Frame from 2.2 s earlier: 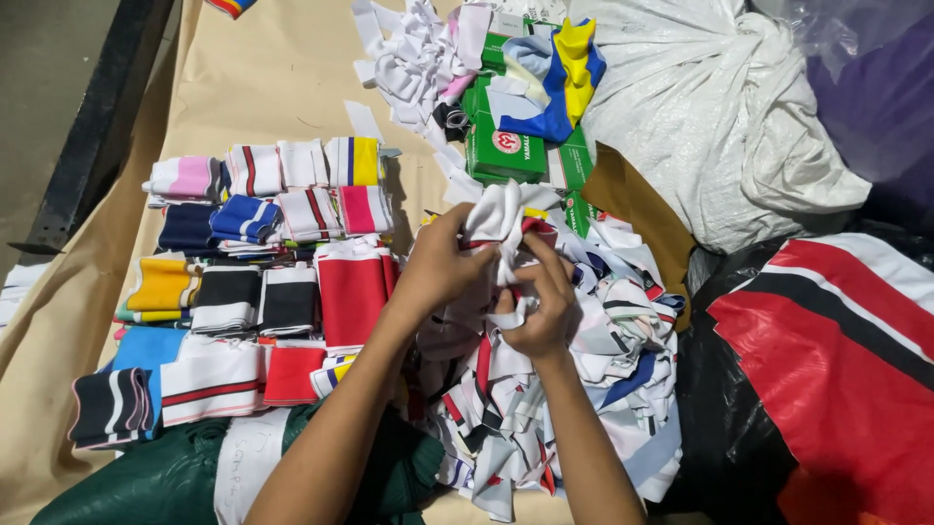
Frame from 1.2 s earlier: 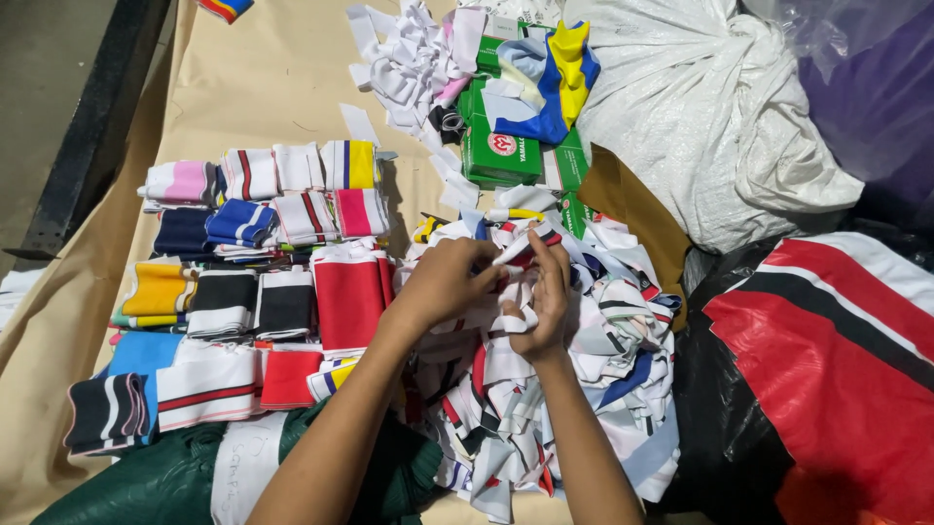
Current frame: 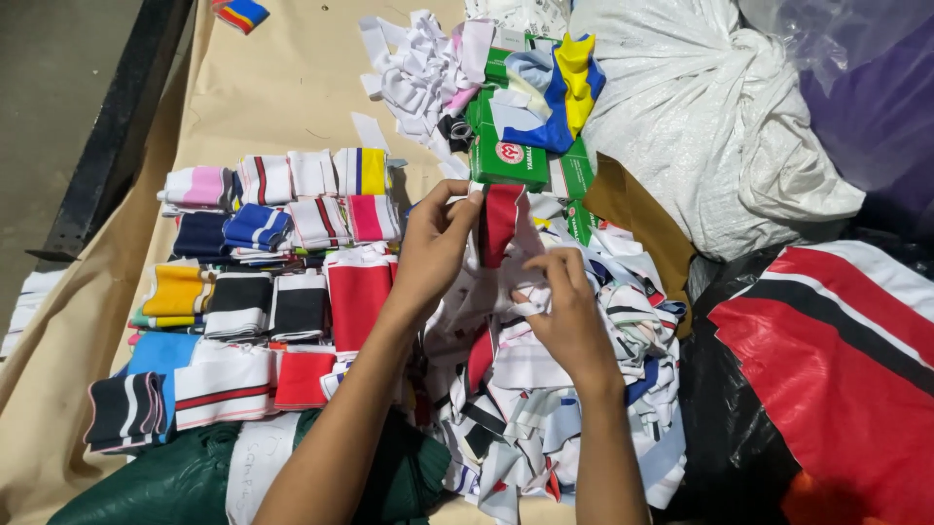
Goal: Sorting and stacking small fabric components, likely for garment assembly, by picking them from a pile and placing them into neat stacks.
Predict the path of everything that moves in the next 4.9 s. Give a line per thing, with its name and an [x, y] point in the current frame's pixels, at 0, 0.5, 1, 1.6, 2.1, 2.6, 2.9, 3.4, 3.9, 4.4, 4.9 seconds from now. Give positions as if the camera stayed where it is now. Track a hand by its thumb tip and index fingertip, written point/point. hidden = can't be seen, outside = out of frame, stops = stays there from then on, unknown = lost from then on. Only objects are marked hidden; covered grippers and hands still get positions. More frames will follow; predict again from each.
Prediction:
red, black and white fabric band: [495, 233] [496, 229] [501, 224] [518, 265] [506, 265] [503, 264] [530, 257] [526, 261] [491, 262] [483, 260] [524, 273]
left hand: [475, 203]/[488, 197] [469, 197]/[472, 176] [481, 203]/[473, 169] [515, 198]/[539, 184] [521, 240]/[531, 202] [518, 215]/[505, 194] [530, 273]/[513, 279] [520, 291]/[512, 246] [503, 207]/[519, 210] [502, 204]/[490, 201] [538, 214]/[514, 242]
right hand: [516, 295]/[526, 270] [488, 322]/[504, 316] [489, 302]/[506, 308] [506, 339]/[516, 284] [517, 257]/[527, 246] [517, 266]/[527, 268] [545, 257]/[566, 247] [540, 263]/[567, 242] [518, 278]/[504, 266] [489, 296]/[496, 287] [552, 259]/[537, 245]

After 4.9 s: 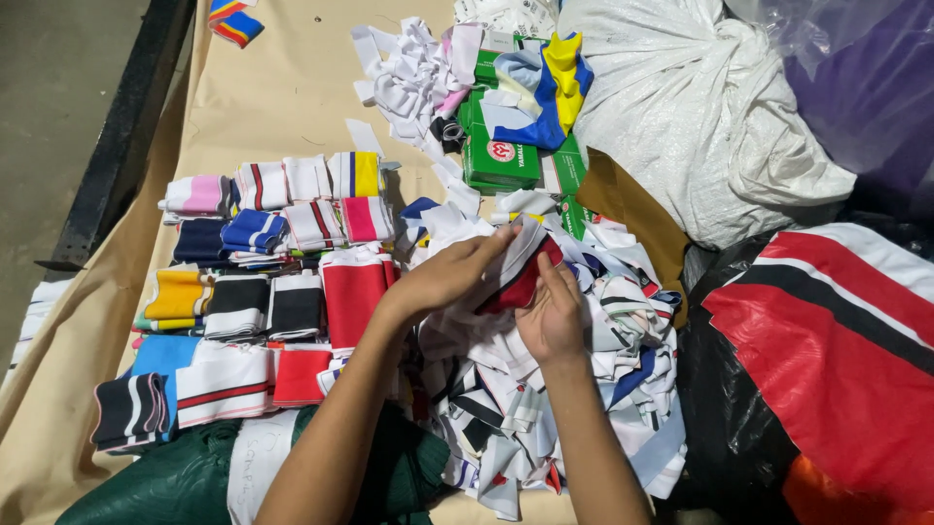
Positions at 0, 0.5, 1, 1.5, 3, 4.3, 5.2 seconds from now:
red, black and white fabric band: [518, 271] [521, 258] [510, 299] [487, 299] [488, 284] [505, 275] [492, 238]
left hand: [525, 211]/[507, 241] [491, 285]/[492, 272] [485, 319]/[477, 337] [443, 322]/[430, 339] [493, 226]/[470, 270] [504, 294]/[479, 227] [495, 222]/[500, 199]
right hand: [547, 257]/[531, 243] [553, 268]/[548, 253] [565, 260]/[556, 247] [588, 250]/[576, 244] [467, 284]/[475, 287] [534, 265]/[537, 258] [500, 275]/[488, 294]

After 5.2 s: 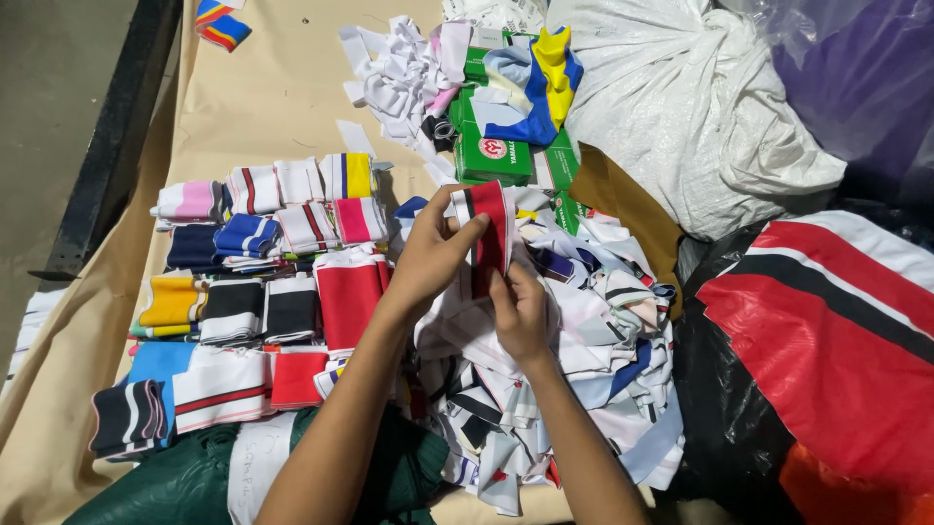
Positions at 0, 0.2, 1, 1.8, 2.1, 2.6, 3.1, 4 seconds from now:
red, black and white fabric band: [483, 236] [482, 249] [468, 238] [460, 241] [460, 242] [461, 243] [495, 255] [498, 260]
left hand: [485, 220]/[489, 197] [497, 213]/[492, 196] [473, 199]/[445, 168] [454, 195]/[434, 175] [461, 192]/[434, 181] [475, 200]/[450, 184] [504, 211]/[505, 216] [494, 259]/[500, 250]
right hand: [493, 273]/[481, 292] [499, 269]/[497, 305] [499, 266]/[491, 291] [493, 269]/[482, 272] [498, 272]/[481, 270] [486, 267]/[494, 248] [513, 258]/[517, 253] [511, 254]/[519, 247]

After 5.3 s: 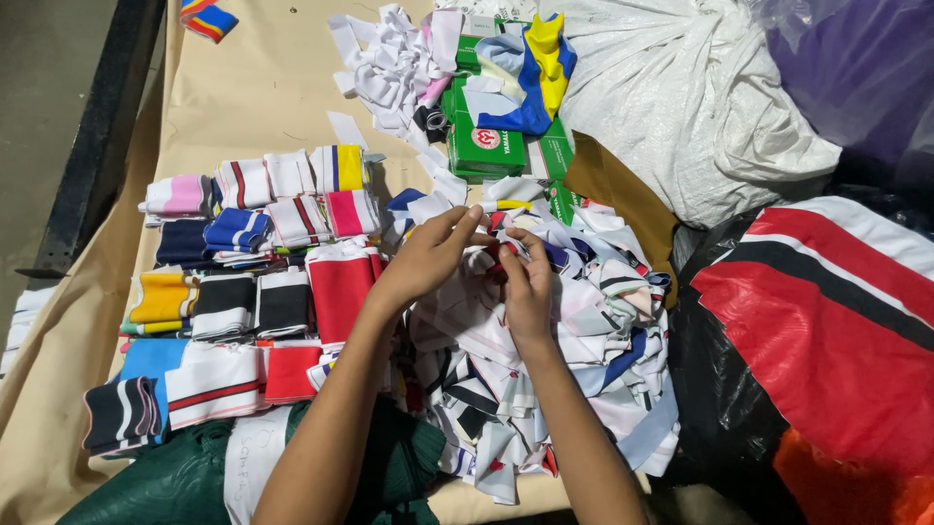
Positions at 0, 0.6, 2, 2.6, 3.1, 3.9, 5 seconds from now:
red, black and white fabric band: [496, 255] [504, 237] [492, 244] [458, 216] [465, 225] [482, 235] [498, 241]
left hand: [486, 204]/[492, 231] [524, 228]/[510, 254] [508, 201]/[497, 234] [476, 183]/[489, 189] [477, 192]/[500, 197] [471, 197]/[514, 204] [500, 243]/[480, 226]
right hand: [501, 245]/[508, 233] [518, 255]/[528, 234] [499, 262]/[509, 227] [502, 263]/[499, 237] [505, 253]/[497, 244] [492, 253]/[482, 254] [501, 245]/[497, 244]

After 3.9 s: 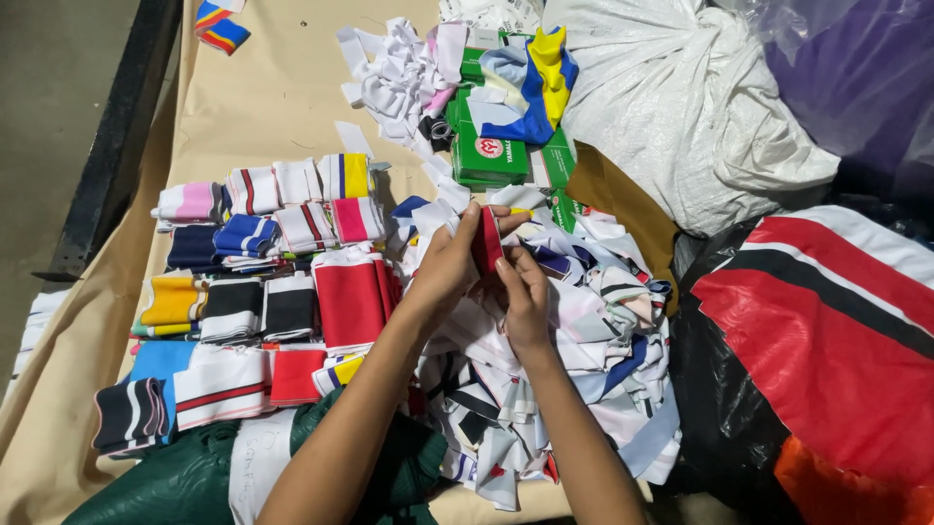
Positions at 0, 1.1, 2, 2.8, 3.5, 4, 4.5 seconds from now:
red, black and white fabric band: [485, 242] [502, 249] [495, 238] [433, 243] [345, 202] [349, 214] [354, 217]
left hand: [474, 205]/[516, 212] [503, 251]/[483, 234] [477, 268]/[489, 210] [367, 172]/[374, 162] [291, 165]/[315, 176] [336, 220]/[347, 248] [402, 214]/[405, 209]
right hand: [494, 260]/[485, 261] [503, 253]/[500, 252] [513, 264]/[501, 251] [443, 237]/[450, 229] [335, 207]/[323, 195] [337, 211]/[332, 191] [445, 312]/[442, 258]

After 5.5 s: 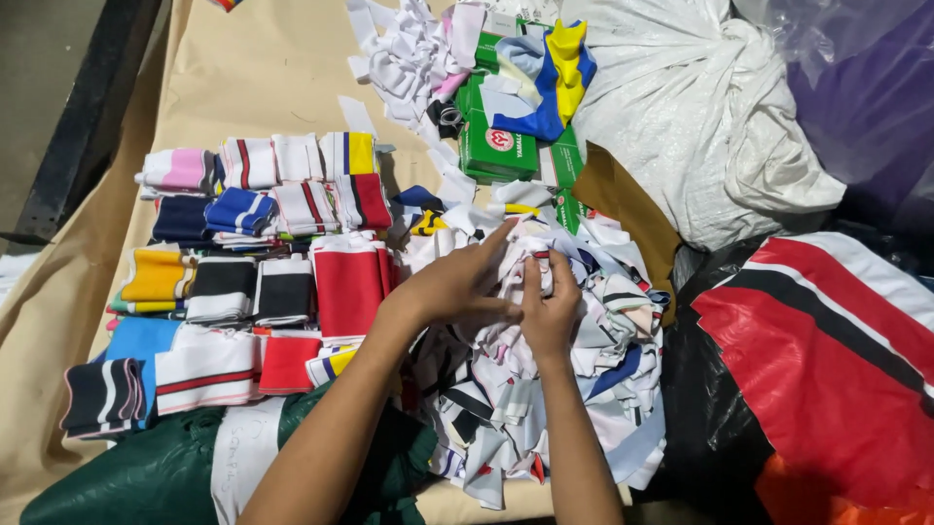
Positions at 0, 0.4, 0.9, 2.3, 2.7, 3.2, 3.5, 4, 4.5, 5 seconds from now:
white fabric band with thin red stripe: [525, 262] [508, 252] [521, 251] [512, 243] [477, 228] [532, 248] [452, 187] [434, 172] [442, 170] [519, 261]
left hand: [522, 315]/[514, 224] [469, 226]/[482, 228] [516, 256]/[511, 252] [519, 226]/[530, 226] [449, 163]/[479, 151] [540, 272]/[539, 221] [448, 169]/[427, 138] [435, 158]/[400, 122] [458, 183]/[424, 123] [511, 252]/[539, 252]
right hand: [533, 257]/[531, 257] [562, 257]/[542, 255] [545, 271]/[530, 249] [511, 281]/[519, 264] [491, 322]/[503, 306] [537, 284]/[546, 278] [529, 280]/[539, 275] [516, 286]/[532, 264] [500, 302]/[515, 309] [515, 297]/[517, 291]

